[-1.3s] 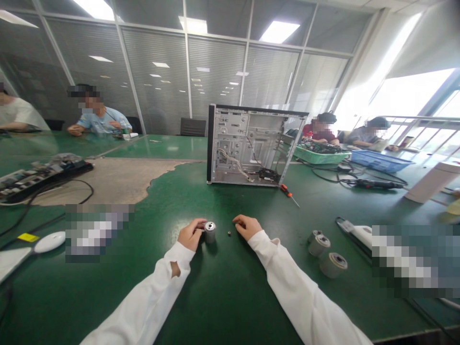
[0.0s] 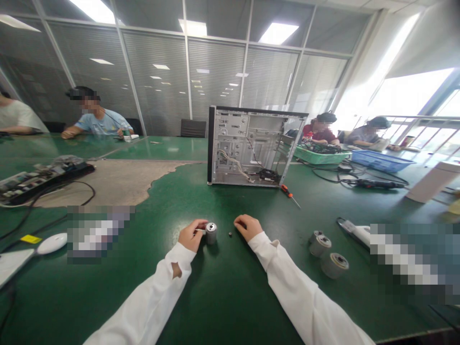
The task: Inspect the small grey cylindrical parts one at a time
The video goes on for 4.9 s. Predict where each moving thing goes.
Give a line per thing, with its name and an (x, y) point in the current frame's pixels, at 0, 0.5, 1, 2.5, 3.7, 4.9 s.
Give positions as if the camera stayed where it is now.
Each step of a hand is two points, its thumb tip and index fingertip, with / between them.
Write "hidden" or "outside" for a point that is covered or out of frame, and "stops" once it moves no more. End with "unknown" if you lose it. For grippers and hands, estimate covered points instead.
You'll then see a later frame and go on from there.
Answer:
grey metal cylinder: (211, 233) (211, 232) (218, 237) (358, 287) (358, 287) (327, 294)
right hand: (237, 224)/(235, 226) (237, 224)/(234, 226) (217, 246)/(215, 225) (231, 238)/(224, 239) (364, 280)/(361, 274) (326, 299)/(329, 281)

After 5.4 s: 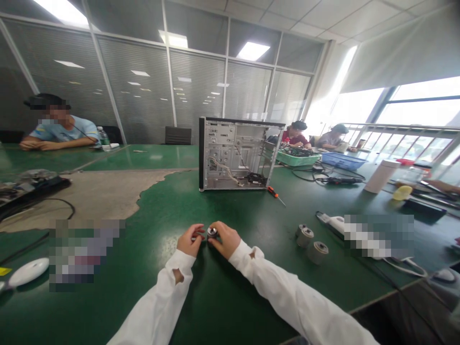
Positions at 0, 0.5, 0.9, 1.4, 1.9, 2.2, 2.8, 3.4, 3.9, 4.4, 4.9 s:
left hand: (200, 237)/(204, 227) (215, 241)/(214, 227) (211, 233)/(203, 223) (206, 230)/(201, 223) (205, 235)/(209, 225) (205, 229)/(211, 226) (203, 224)/(214, 223) (207, 227)/(212, 227) (212, 236)/(210, 227) (210, 236)/(210, 229) (203, 233)/(213, 231)
right hand: (214, 242)/(211, 232) (220, 239)/(220, 218) (220, 237)/(219, 221) (220, 241)/(218, 221) (214, 247)/(216, 222) (212, 251)/(214, 223) (212, 257)/(212, 225) (213, 244)/(217, 223) (213, 252)/(216, 220) (213, 255)/(215, 221) (215, 246)/(218, 220)

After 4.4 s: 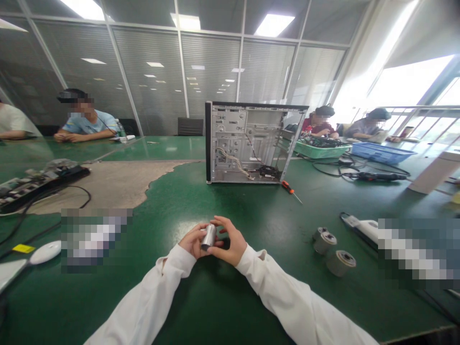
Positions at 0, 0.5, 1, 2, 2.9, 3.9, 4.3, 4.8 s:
grey metal cylinder: (209, 237) (205, 232) (210, 234) (211, 233) (207, 230) (216, 237) (205, 229) (199, 226)
left hand: (210, 233)/(211, 225) (203, 229)/(214, 228) (208, 226)/(214, 228) (209, 227)/(210, 228) (213, 238)/(209, 224) (220, 248)/(220, 230) (209, 235)/(207, 223) (195, 237)/(198, 218)
right hand: (211, 254)/(215, 218) (214, 245)/(218, 217) (215, 238)/(220, 220) (219, 239)/(217, 223) (221, 233)/(219, 223) (219, 235)/(215, 231) (229, 225)/(228, 224) (251, 224)/(244, 219)

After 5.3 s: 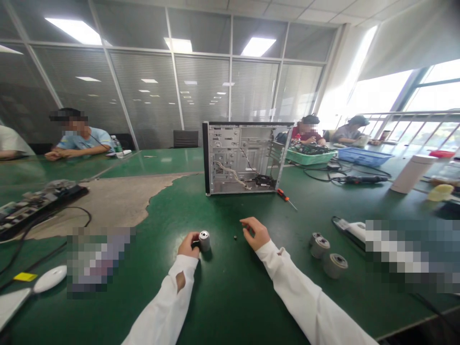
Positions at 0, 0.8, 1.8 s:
grey metal cylinder: (205, 241) (331, 305) (362, 283)
left hand: (195, 250)/(200, 237) (213, 249)/(215, 244) (211, 247)/(214, 243)
right hand: (246, 232)/(239, 223) (332, 315)/(329, 288) (239, 245)/(232, 248)

